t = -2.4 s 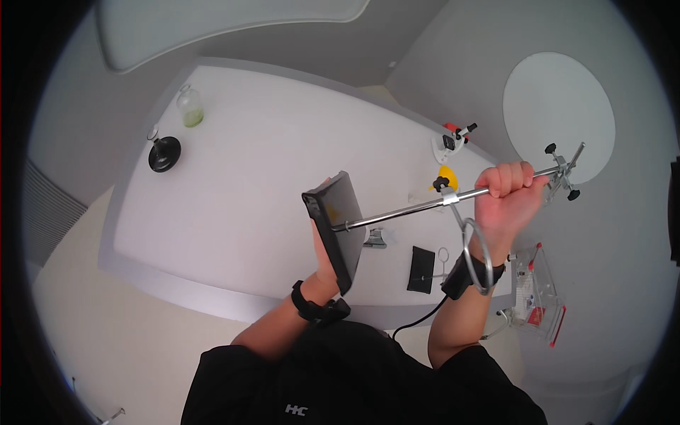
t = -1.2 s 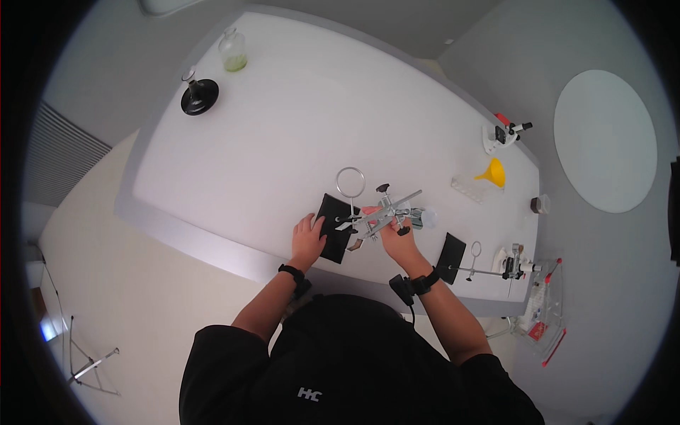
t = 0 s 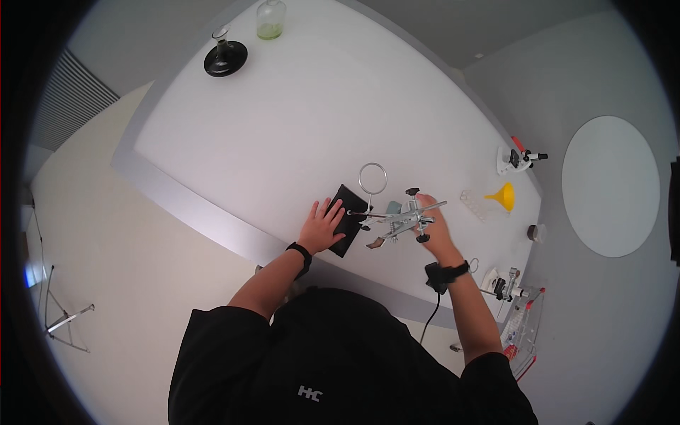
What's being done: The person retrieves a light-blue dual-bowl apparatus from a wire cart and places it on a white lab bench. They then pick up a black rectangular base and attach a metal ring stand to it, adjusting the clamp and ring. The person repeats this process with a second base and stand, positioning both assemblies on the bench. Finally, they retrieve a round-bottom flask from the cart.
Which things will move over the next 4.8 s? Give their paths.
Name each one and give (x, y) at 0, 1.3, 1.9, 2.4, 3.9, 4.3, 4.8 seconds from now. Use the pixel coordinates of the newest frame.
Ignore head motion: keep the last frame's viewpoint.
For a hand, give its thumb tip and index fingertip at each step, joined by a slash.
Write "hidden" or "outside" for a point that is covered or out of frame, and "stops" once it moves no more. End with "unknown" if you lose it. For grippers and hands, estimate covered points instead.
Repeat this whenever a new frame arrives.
metal ring stand with black base, ring and clamp: (374, 215) (367, 210) (349, 210) (362, 213) (369, 204) (369, 204) (364, 206)
left hand: (344, 235)/(342, 209) (339, 231)/(341, 205) (320, 236)/(326, 212) stops
right hand: (419, 215)/(419, 194) (346, 261)/(347, 240) (346, 245)/(343, 251) (411, 232)/(423, 217) (432, 171)/(423, 159) (440, 213)/(451, 198) (374, 269)/(380, 249)

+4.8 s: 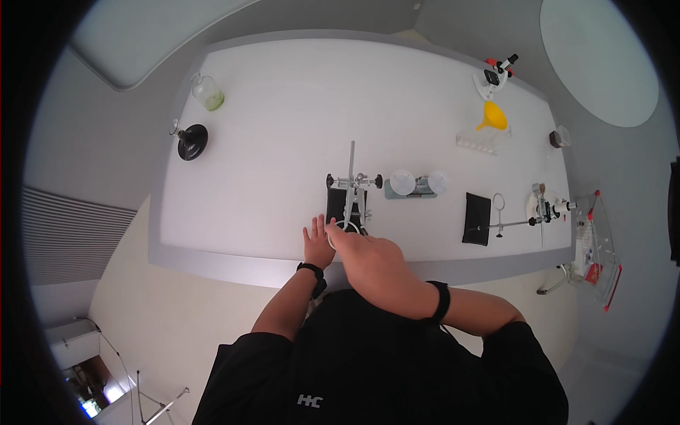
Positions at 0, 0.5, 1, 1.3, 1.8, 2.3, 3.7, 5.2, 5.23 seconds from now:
metal ring stand with black base, ring and clamp: (350, 199) (352, 199) (352, 200) (352, 199) (353, 198) (341, 199) (363, 196) (465, 215) (462, 215)
left hand: (341, 239)/(334, 218) (344, 239)/(335, 218) (343, 239)/(334, 217) (343, 240)/(334, 218) (342, 239)/(334, 217) (342, 240)/(335, 219) (347, 238)/(338, 216) (386, 212)/(396, 196) (384, 212)/(397, 197)
right hand: (346, 250)/(338, 230) (358, 240)/(371, 215) (354, 240)/(367, 196) (366, 238)/(372, 194) (378, 248)/(374, 201) (340, 231)/(313, 206) (408, 207)/(422, 177) (615, 229)/(565, 218) (620, 240)/(563, 228)

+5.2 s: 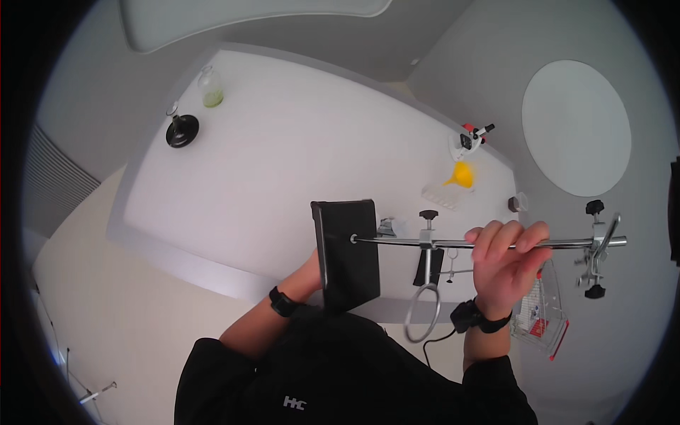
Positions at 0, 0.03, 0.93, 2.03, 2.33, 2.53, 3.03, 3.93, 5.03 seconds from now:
metal ring stand with black base, ring and clamp: (436, 243) (435, 242) (461, 216) (446, 219) (410, 203) (404, 195) (398, 212) (353, 211) (343, 226)
left hand: (359, 239)/(369, 227) (359, 238)/(370, 228) (367, 243)/(380, 232) (346, 229)/(379, 221) (309, 201)/(349, 202) (305, 200)/(342, 198) (320, 219)/(331, 218) (315, 237)/(310, 224) (319, 260)/(317, 243)
right hand: (558, 248)/(519, 241) (562, 252)/(518, 245) (594, 223)/(562, 221) (574, 225)/(541, 225) (518, 200)/(483, 195) (456, 243)/(463, 224) (419, 213)/(437, 209) (365, 211)/(368, 211) (366, 284)/(350, 277)

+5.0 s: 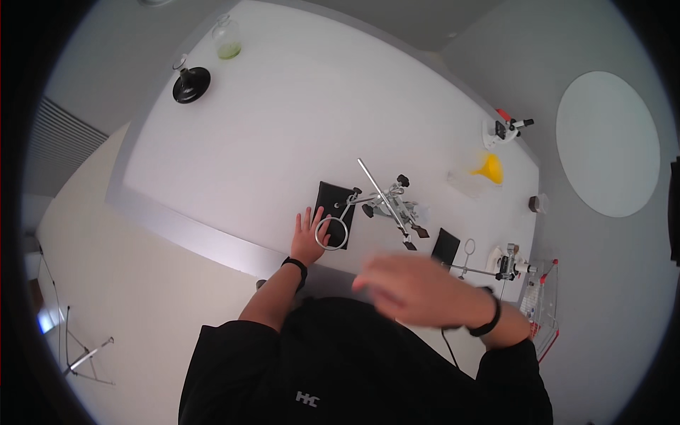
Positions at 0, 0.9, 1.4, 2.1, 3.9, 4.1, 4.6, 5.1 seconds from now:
metal ring stand with black base, ring and clamp: (358, 201) (343, 207) (349, 205) (346, 207) (351, 202) (350, 199) (369, 214) (351, 198)
right hand: (379, 295)/(363, 285) (305, 240)/(298, 221) (388, 239)/(382, 241) (327, 199)/(309, 201) (328, 254)/(331, 236) (330, 254)/(333, 236) (402, 245)/(417, 228) (366, 251)/(380, 229)

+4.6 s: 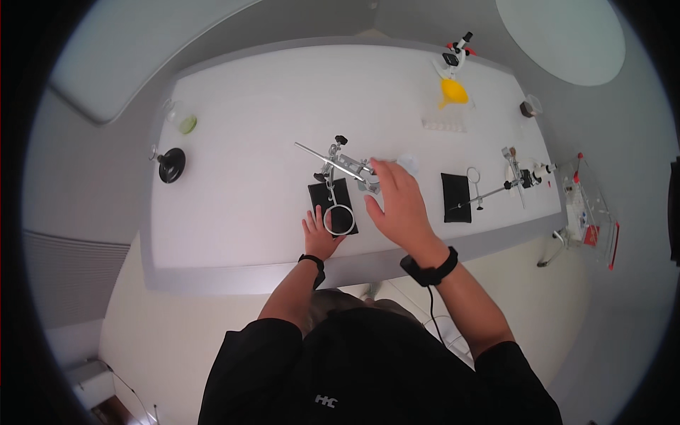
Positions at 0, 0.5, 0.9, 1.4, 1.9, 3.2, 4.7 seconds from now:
right hand: (374, 195)/(375, 172) (346, 215)/(344, 189) (333, 217)/(333, 190) (416, 262)/(420, 259) (457, 329)/(458, 324) (509, 326)/(506, 327) (577, 311)/(574, 311)

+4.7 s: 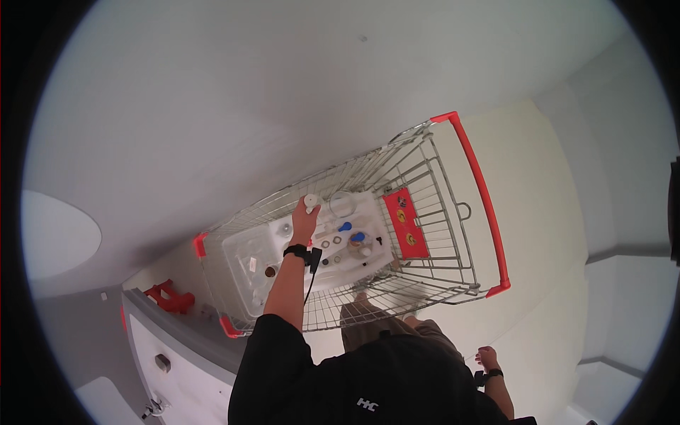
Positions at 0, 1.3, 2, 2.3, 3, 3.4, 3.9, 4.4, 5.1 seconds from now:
round-bottom glass flask with white stopper: (310, 207) outside outside outside outside (201, 424) (203, 423) outside outside
left hand: (319, 206)/(310, 197) outside outside outside outside outside outside/(175, 423) outside outside
right hand: (479, 351)/(477, 349) (432, 309)/(433, 308) (343, 279)/(348, 277) (353, 274)/(358, 274) (371, 274)/(375, 274) (390, 270)/(394, 272) (374, 291)/(371, 279) (375, 283)/(370, 272) (380, 282)/(377, 276)

